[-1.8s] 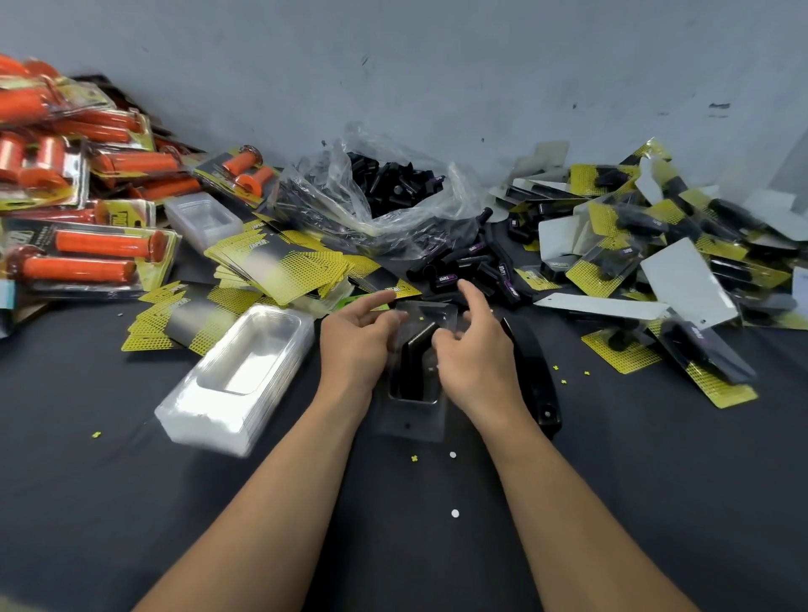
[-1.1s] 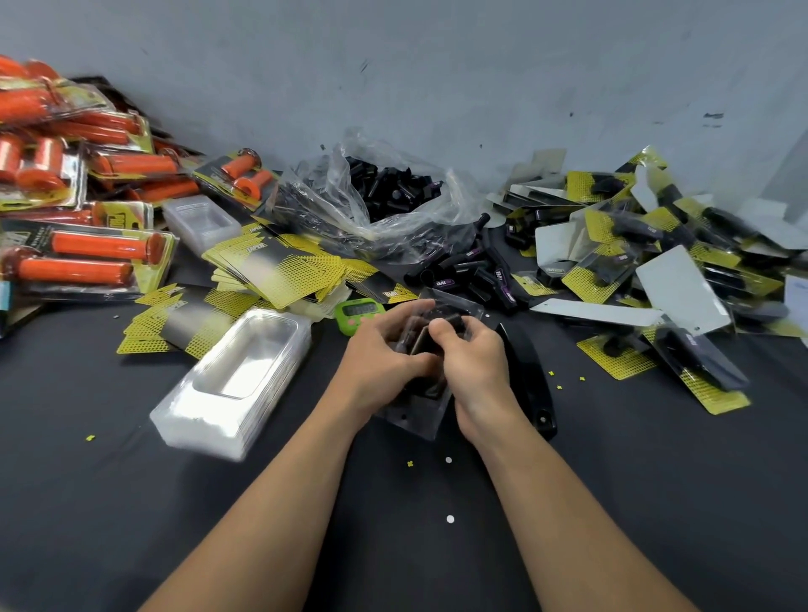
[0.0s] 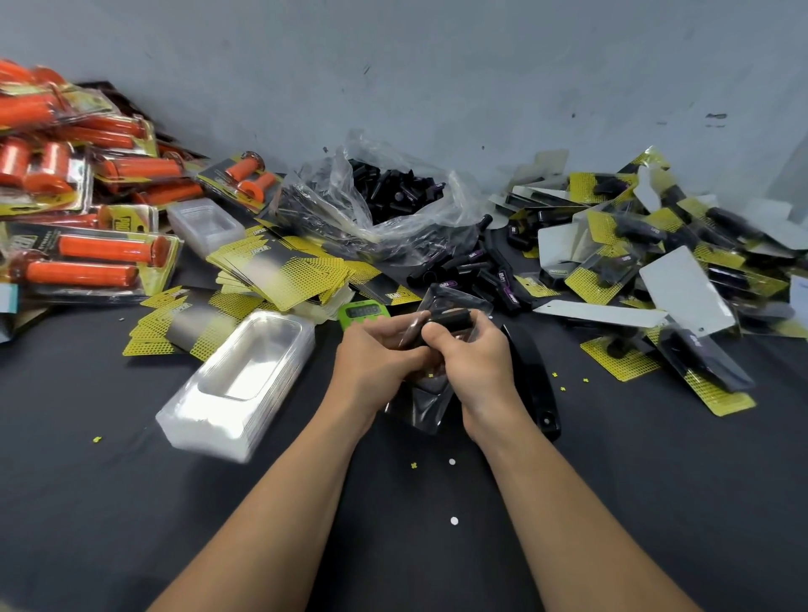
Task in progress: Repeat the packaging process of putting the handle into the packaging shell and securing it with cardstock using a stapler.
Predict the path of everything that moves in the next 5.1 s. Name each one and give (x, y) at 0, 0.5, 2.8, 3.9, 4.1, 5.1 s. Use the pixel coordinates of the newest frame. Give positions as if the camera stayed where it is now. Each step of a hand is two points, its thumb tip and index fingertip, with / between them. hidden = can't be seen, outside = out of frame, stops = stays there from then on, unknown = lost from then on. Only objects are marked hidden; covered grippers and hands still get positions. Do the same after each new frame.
clear plastic packaging shell: (436, 360) (438, 361) (393, 371) (391, 336) (389, 308) (396, 329)
black angled handle: (436, 326) (443, 325) hidden (373, 303) stops
yellow and black card with white back: hidden hidden (287, 258) (453, 356) (401, 403) (421, 413)
left hand: (436, 356)/(430, 318) (431, 358)/(446, 319) (369, 332)/(374, 331) (382, 326)/(370, 299) (377, 325)/(376, 303) (384, 327)/(381, 310)
right hand: (426, 333)/(432, 321) (428, 332)/(430, 319) (329, 247)/(302, 245) (436, 340)/(439, 341) (372, 381)/(381, 382) (397, 385)/(403, 375)

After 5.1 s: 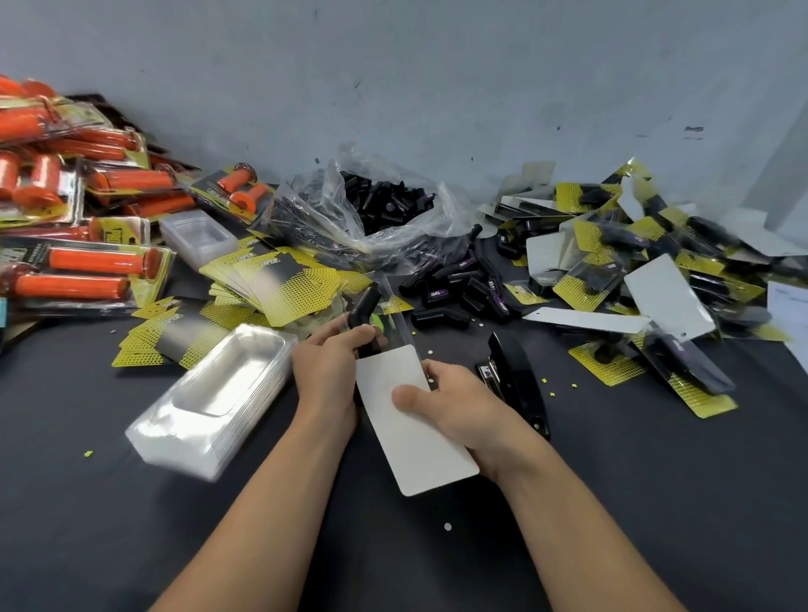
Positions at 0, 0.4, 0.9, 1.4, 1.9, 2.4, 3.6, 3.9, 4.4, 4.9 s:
clear plastic packaging shell: (389, 338) (393, 334) (404, 331) (413, 336) (412, 336) (406, 311) (413, 341) (423, 342) (401, 345) (378, 348)
black angled handle: (362, 313) (370, 312) (393, 320) (403, 333) (406, 332) (407, 312) hidden hidden hidden (385, 344)
yellow and black card with white back: (414, 420) (418, 422) (425, 418) (435, 413) (431, 416) (423, 385) (420, 351) (425, 349) (407, 332) (374, 346)
left hand: (376, 336)/(374, 319) (383, 336)/(367, 322) (377, 327)/(372, 321) (380, 358)/(380, 335) (402, 385)/(385, 310) (395, 339)/(380, 302) (393, 354)/(395, 320) (413, 396)/(414, 321) (383, 333)/(383, 339) (394, 322)/(408, 318)
right hand: (390, 393)/(395, 383) (416, 377)/(402, 388) (432, 376)/(422, 379) (449, 374)/(439, 383) (439, 366)/(437, 367) (421, 362)/(435, 376) (431, 356)/(439, 383) (438, 353)/(447, 380) (423, 384)/(422, 374) (389, 413)/(393, 396)

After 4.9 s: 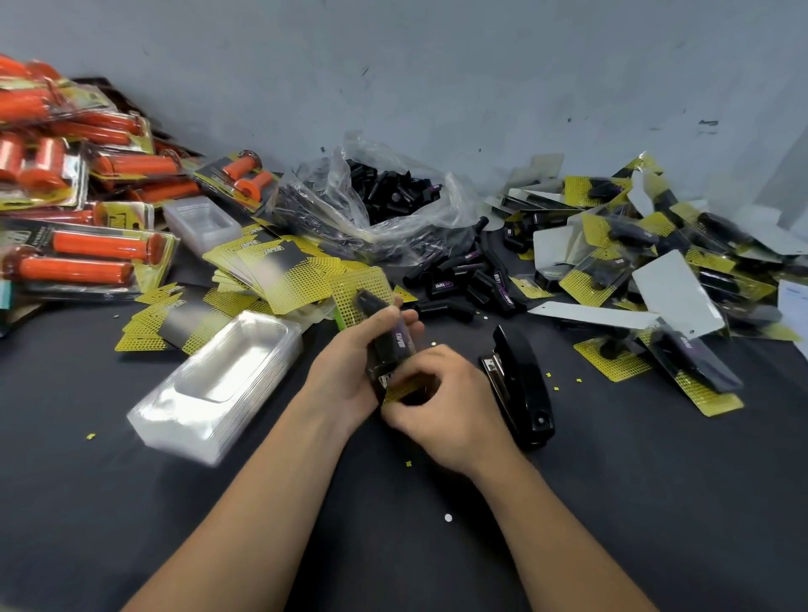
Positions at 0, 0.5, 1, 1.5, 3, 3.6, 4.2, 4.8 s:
clear plastic packaging shell: (381, 338) (402, 338) (395, 339) (389, 328) (385, 312) (388, 315) stops
black angled handle: (389, 334) (404, 325) (399, 328) (390, 320) (380, 309) (386, 312) stops
yellow and black card with white back: (377, 336) (402, 338) (395, 339) (392, 328) (386, 310) (390, 313) (395, 310) (396, 311)
black stapler: (520, 385) (520, 385) (507, 379) (496, 373) (450, 387) (439, 405) (443, 384) (444, 382)
left hand: (398, 312)/(412, 308) (411, 330)/(418, 315) (404, 337)/(398, 316) (397, 322)/(392, 302) (393, 310)/(399, 290) (398, 320)/(399, 292) (400, 319)/(404, 300) (399, 322)/(405, 296)
right hand: (391, 403)/(396, 386) (416, 381)/(419, 375) (487, 319)/(482, 319) (473, 346)/(475, 352) (423, 442)/(430, 356) (415, 453)/(429, 375) (419, 422)/(420, 366) (420, 415)/(422, 367)

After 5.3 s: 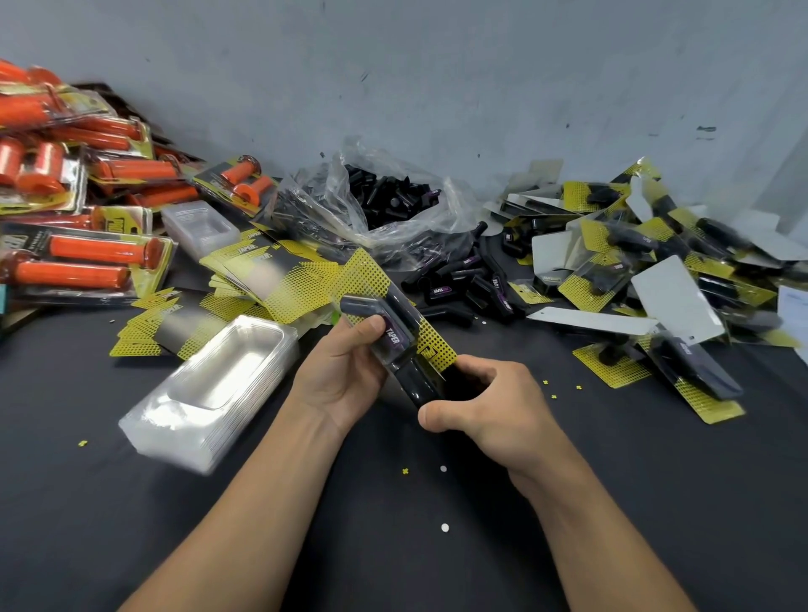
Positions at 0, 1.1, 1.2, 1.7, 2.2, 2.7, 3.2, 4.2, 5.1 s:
clear plastic packaging shell: (391, 317) (379, 326) (387, 331) (394, 359) (408, 354) hidden hidden hidden hidden
black angled handle: (384, 317) (372, 321) (381, 323) (389, 350) (397, 345) hidden hidden hidden hidden
yellow and black card with white back: (393, 315) (378, 326) (386, 331) (394, 359) (408, 353) (604, 298) stops
black stapler: (442, 387) (496, 372) (495, 367) (499, 374) stops
left hand: (396, 325)/(403, 300) (378, 321)/(382, 298) (384, 325)/(392, 305) (374, 303)/(390, 298) (359, 306)/(369, 300) (378, 313)/(394, 311) (412, 327)/(426, 316) (215, 355)/(219, 335) (204, 333)/(199, 324)
right hand: (420, 422)/(421, 375) (477, 360)/(482, 363) (474, 355)/(496, 321) (415, 399)/(409, 402) (433, 366)/(440, 398) (412, 359)/(406, 350) (419, 385)/(412, 382) (408, 336)/(408, 322) (397, 415)/(372, 392)

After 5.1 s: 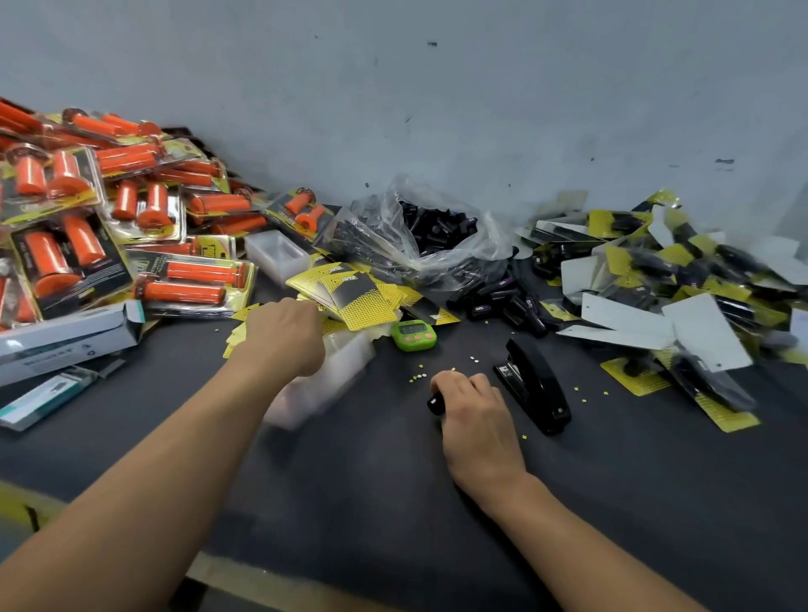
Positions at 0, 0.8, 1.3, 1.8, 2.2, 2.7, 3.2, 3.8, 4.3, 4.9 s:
clear plastic packaging shell: hidden hidden hidden (449, 386) (474, 401) (460, 411) (484, 420) (477, 411) (481, 413) (461, 393)
black angled handle: (437, 403) (447, 400) (454, 401) (518, 384) (510, 401) (525, 426) (516, 408) (480, 409) (496, 409) (470, 390)
left hand: (301, 341)/(302, 335) (306, 338)/(305, 331) (310, 338)/(301, 338) (408, 350)/(429, 325) (461, 387)/(463, 368) (437, 379)/(449, 379) (461, 364)/(466, 353) (439, 386)/(464, 382) (464, 393)/(469, 376) (464, 383)/(452, 351)
right hand: (454, 411)/(434, 391) (451, 401)/(433, 377) (452, 401)/(433, 380) (519, 370)/(526, 356) (500, 380)/(496, 352) (512, 397)/(516, 363) (512, 388)/(516, 359) (491, 408)/(453, 381) (474, 413)/(475, 349) (472, 377)/(458, 337)

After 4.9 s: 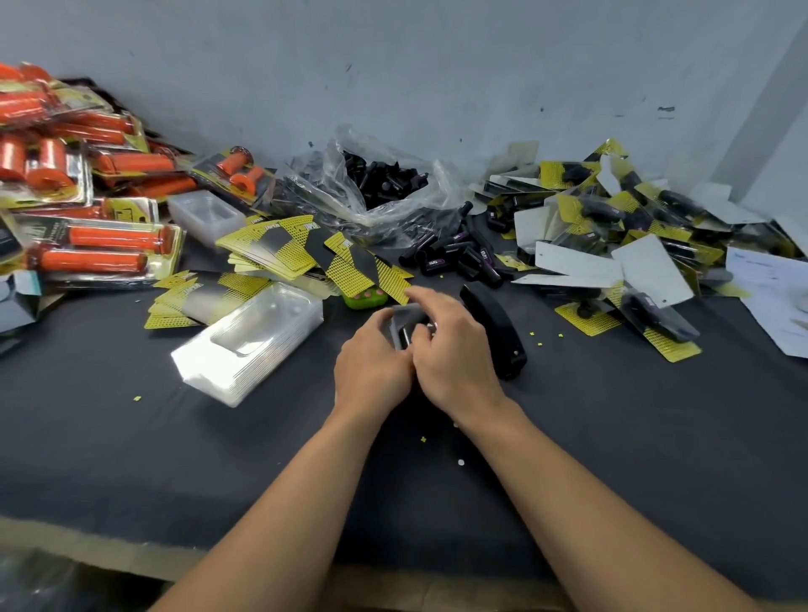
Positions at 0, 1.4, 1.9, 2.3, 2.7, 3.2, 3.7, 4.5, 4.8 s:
clear plastic packaging shell: (407, 334) (446, 341) (452, 350) (452, 350) (452, 350) (460, 342) (442, 331) (437, 330) (432, 322)
black angled handle: (414, 328) (434, 329) (444, 342) (444, 342) (444, 342) (454, 332) (432, 320) (425, 315) (420, 315)
yellow and black card with white back: hidden (500, 328) (451, 321) (468, 302) (562, 330) (528, 334) (449, 394) (468, 392) (474, 397)
left hand: (418, 334)/(404, 303) (422, 338)/(418, 314) (395, 315)/(399, 318) (396, 310)/(413, 337) (404, 332)/(419, 328) (430, 345)/(429, 338) (409, 344)/(413, 342) (407, 342)/(415, 337) (412, 346)/(413, 329)
right hand: (424, 326)/(408, 286) (505, 288)/(505, 300) (499, 257)/(498, 253) (476, 323)/(467, 319) (517, 369)/(531, 362) (505, 359)/(512, 366) (457, 395)/(452, 405) (490, 395)/(481, 395) (489, 394)/(481, 401)

